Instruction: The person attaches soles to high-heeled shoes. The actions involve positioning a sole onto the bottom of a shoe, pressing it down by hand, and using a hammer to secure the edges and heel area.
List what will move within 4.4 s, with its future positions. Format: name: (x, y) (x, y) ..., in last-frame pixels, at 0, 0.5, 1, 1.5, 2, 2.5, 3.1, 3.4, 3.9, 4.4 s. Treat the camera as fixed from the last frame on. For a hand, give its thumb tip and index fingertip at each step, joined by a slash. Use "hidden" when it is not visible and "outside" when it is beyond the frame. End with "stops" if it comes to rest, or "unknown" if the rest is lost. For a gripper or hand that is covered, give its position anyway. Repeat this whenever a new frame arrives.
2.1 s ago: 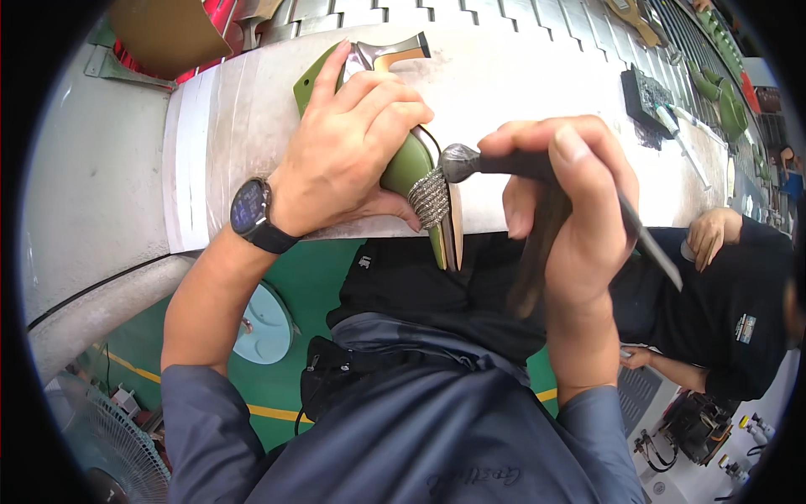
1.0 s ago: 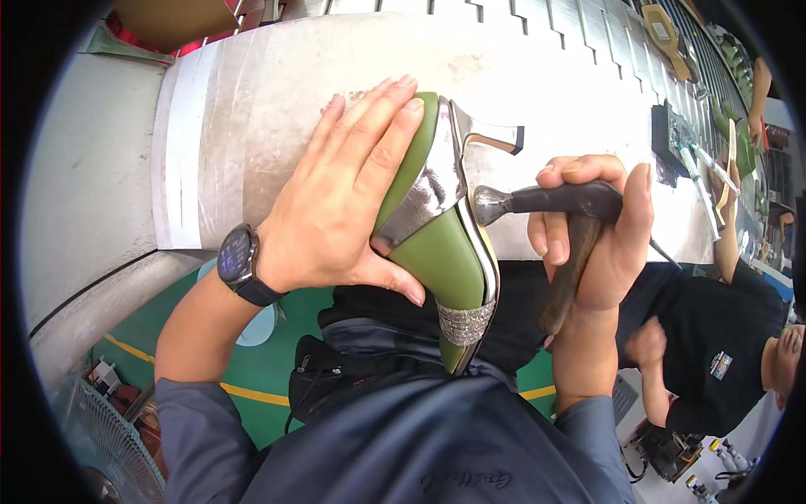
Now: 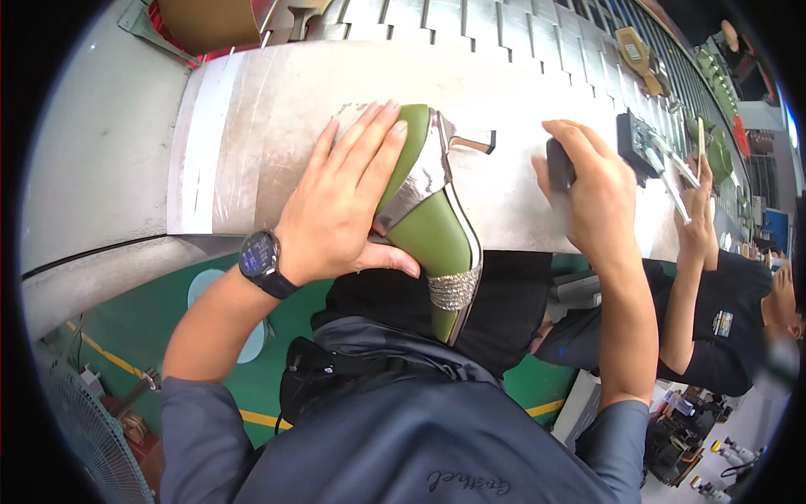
green high-heeled shoe with silver straps: (428, 217) (371, 245) (386, 50) outside outside stops
cobbler's hammer: (560, 176) (582, 150) stops
green high-heeled shoe with silver straps: hidden outside outside outside outside outside outside outside (301, 95) (262, 164)
tan sole with silver heel: (306, 13) (306, 13) outside outside outside (480, 98) (468, 101) (468, 94) (492, 120) (483, 113)
left hand: (411, 265)/(403, 123) (363, 289)/(355, 236) (401, 20)/(391, 12) outside outside (418, 5)/outside outside outside (266, 162)/(230, 82) (194, 188)/(168, 150)
right hand: (549, 155)/(553, 126) (396, 292)/(405, 220) (555, 165)/(578, 145) (552, 171)/(573, 147) (577, 152)/(593, 135) (459, 162)/(477, 139) (462, 188)/(475, 149) (454, 172)/(470, 144) (548, 134)/(520, 116) (480, 113)/(481, 165)

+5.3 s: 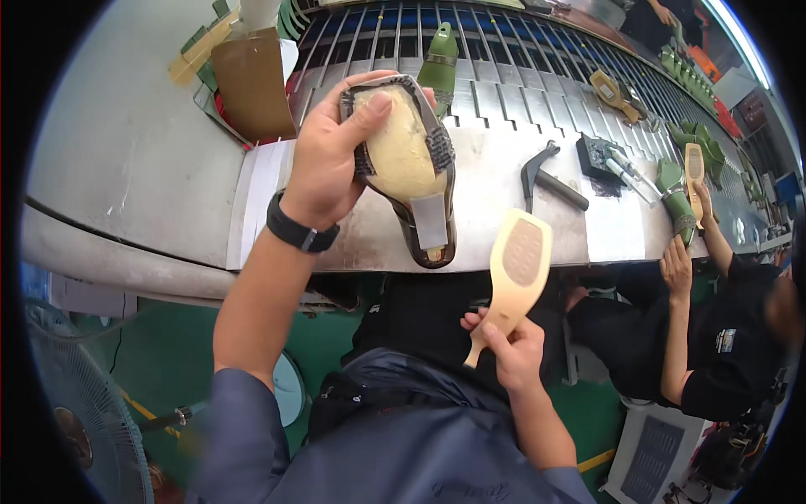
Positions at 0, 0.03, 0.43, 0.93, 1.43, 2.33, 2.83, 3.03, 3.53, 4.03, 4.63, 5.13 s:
green high-heeled shoe with silver straps: (405, 164) (406, 165) (454, 186) (434, 186) (443, 184) (459, 197) (468, 190) (470, 193) (475, 196) (422, 201) (427, 194) (417, 194)
tan sole with silver heel: (513, 283) (518, 286) (515, 279) (462, 238) (461, 232) (488, 237) (516, 208) (521, 205) (487, 238) (437, 266) (389, 249) (375, 239)
left hand: (380, 85)/(397, 69) (384, 89)/(400, 70) (467, 143)/(482, 96) (412, 181)/(485, 122) (470, 221)/(492, 128) (465, 159)/(519, 140) (479, 89)/(532, 99) (488, 95)/(532, 90) (452, 167)/(487, 144) (432, 199)/(403, 189) (369, 161)/(360, 151) (357, 161)/(343, 157)
right hand: (487, 317)/(477, 303) (491, 319)/(479, 305) (506, 304)/(479, 288) (475, 256)/(436, 252) (481, 250)/(439, 250) (507, 251)/(462, 258) (544, 202)/(497, 207) (547, 199)/(503, 201) (521, 246)/(469, 262) (439, 295)/(428, 301) (415, 272)/(431, 282) (400, 272)/(422, 271)

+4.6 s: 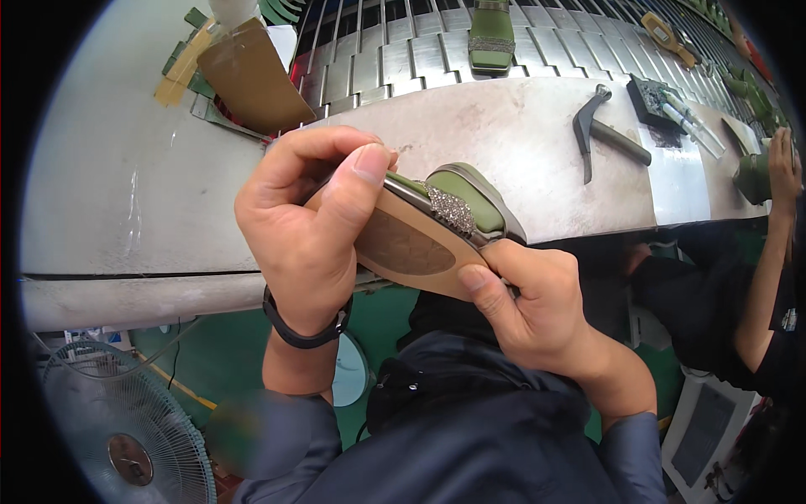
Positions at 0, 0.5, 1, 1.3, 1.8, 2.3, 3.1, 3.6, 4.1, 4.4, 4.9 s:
green high-heeled shoe with silver straps: (447, 208) (431, 204) (421, 185) (444, 166) (546, 212) (504, 222) (490, 216) (491, 213) (493, 188) (499, 189) (501, 192)
tan sole with silver heel: (422, 252) (405, 238) (392, 222) (423, 208) (560, 197) (524, 246) (508, 249) (505, 243) (515, 197) (525, 199) (525, 197)
left hand: (379, 149)/(367, 137) (368, 148)/(351, 145) (344, 126)/(337, 127) (384, 96)/(371, 97) (416, 131)/(476, 136) (466, 98)/(528, 131) (441, 120)/(517, 143) (438, 122)/(519, 144) (498, 59)/(537, 99) (503, 60)/(535, 90) (473, 60)/(534, 86)
right hand: (459, 269)/(480, 276) (442, 267)/(469, 263) (436, 235)/(474, 247) (469, 206)/(501, 201) (659, 206)/(632, 180) (531, 216)/(533, 160) (519, 221)/(521, 196) (521, 205)/(509, 177) (508, 120)/(515, 97) (520, 131)/(535, 114) (504, 139)/(530, 158)

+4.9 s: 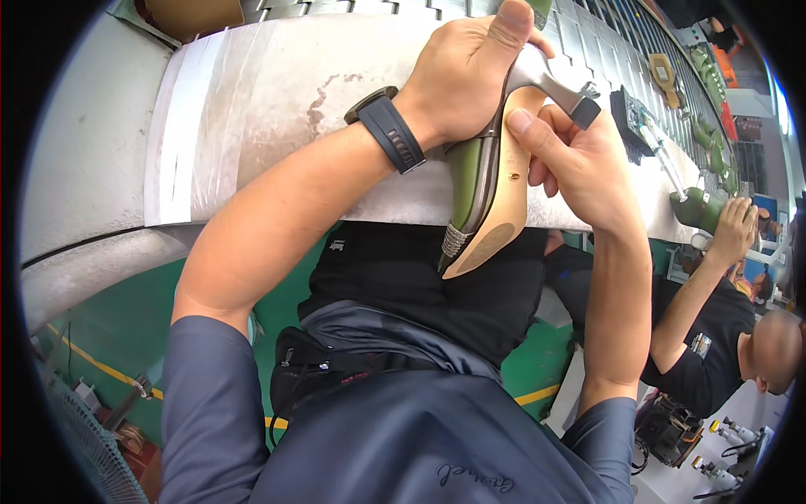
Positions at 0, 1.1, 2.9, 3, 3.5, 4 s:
green high-heeled shoe with silver straps: (479, 164) (487, 168) (467, 144) (465, 148) (475, 148) (469, 155)
tan sole with silver heel: (508, 179) (517, 179) (478, 180) (469, 185) (463, 190) (465, 200)
left hand: (524, 2)/(555, 60) (527, 5)/(547, 58) (403, 199)/(414, 123) (416, 220)/(429, 147) (411, 220)/(458, 146) (434, 216)/(444, 112)
right hand: (509, 104)/(516, 133) (515, 106)/(512, 94) (492, 183)/(529, 110) (490, 184)/(525, 105) (485, 172)/(517, 121) (493, 198)/(513, 189)

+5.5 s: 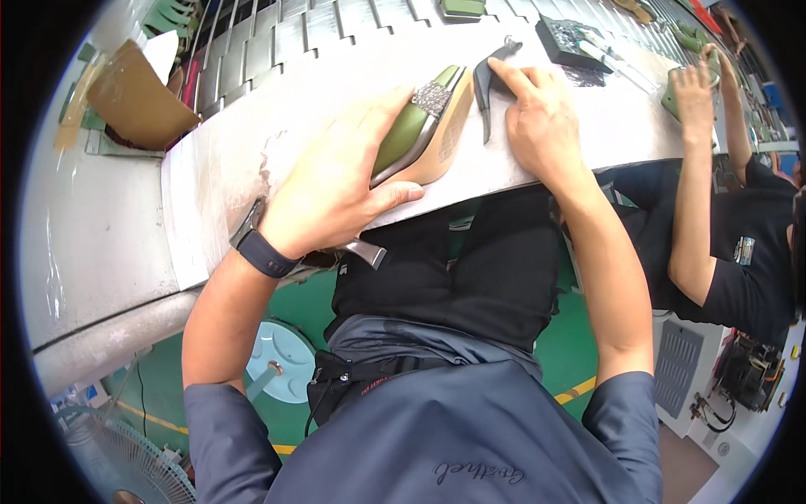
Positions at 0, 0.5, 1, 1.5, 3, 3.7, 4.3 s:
cobbler's hammer: (494, 79) (533, 172) (519, 151) (538, 105) (446, 229) (411, 180) (538, 93)
green high-heeled shoe with silver straps: (390, 151) (403, 148) (403, 145) (403, 137) (389, 156) (388, 149) (410, 154)
tan sole with silver heel: (426, 164) (433, 162) (433, 161) (435, 156) (400, 188) (412, 171) (434, 166)
left hand: (404, 180)/(399, 86) (410, 187)/(435, 83) (407, 193)/(444, 90) (401, 196)/(443, 90) (377, 158)/(386, 109) (378, 145)/(384, 108) (432, 169)/(418, 112)
right hand: (520, 96)/(501, 62) (485, 161)/(481, 143) (473, 155)/(477, 125) (486, 117)/(484, 99) (425, 204)/(434, 158) (376, 220)/(372, 182) (480, 103)/(480, 94)

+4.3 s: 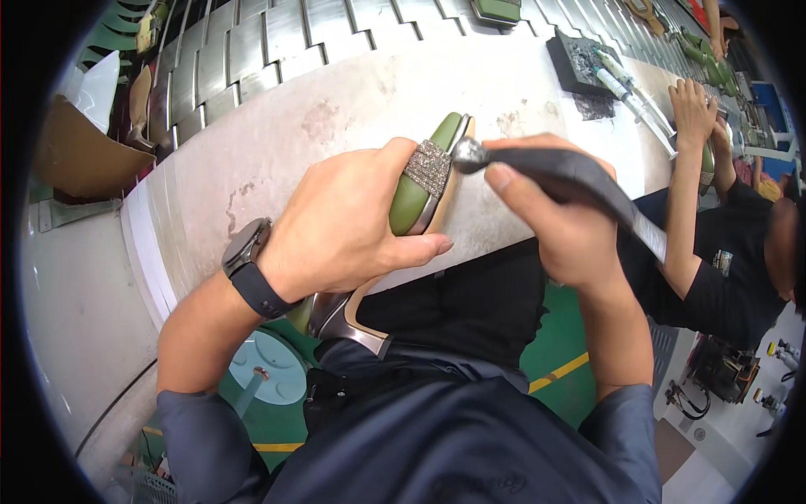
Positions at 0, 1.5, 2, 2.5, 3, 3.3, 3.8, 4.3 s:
cobbler's hammer: (567, 176) (612, 491) (476, 310) (470, 279) (466, 338) (458, 377) (443, 422) (462, 324)
green high-heeled shoe with silver straps: (403, 214) (339, 411) (310, 248) (308, 249) (306, 250) (312, 255) (314, 253) (309, 245)
tan sole with silver heel: (431, 229) (447, 456) (360, 257) stops
left hand: (428, 234)/(411, 159) (442, 411)/(459, 426) (378, 289)/(318, 277) unknown
right hand: (493, 173)/(491, 154) outside/(510, 417) (419, 313)/(411, 290) (417, 291)/(394, 260) (417, 339)/(385, 300) (412, 368)/(388, 327) (408, 400)/(386, 367) (409, 334)/(398, 281)

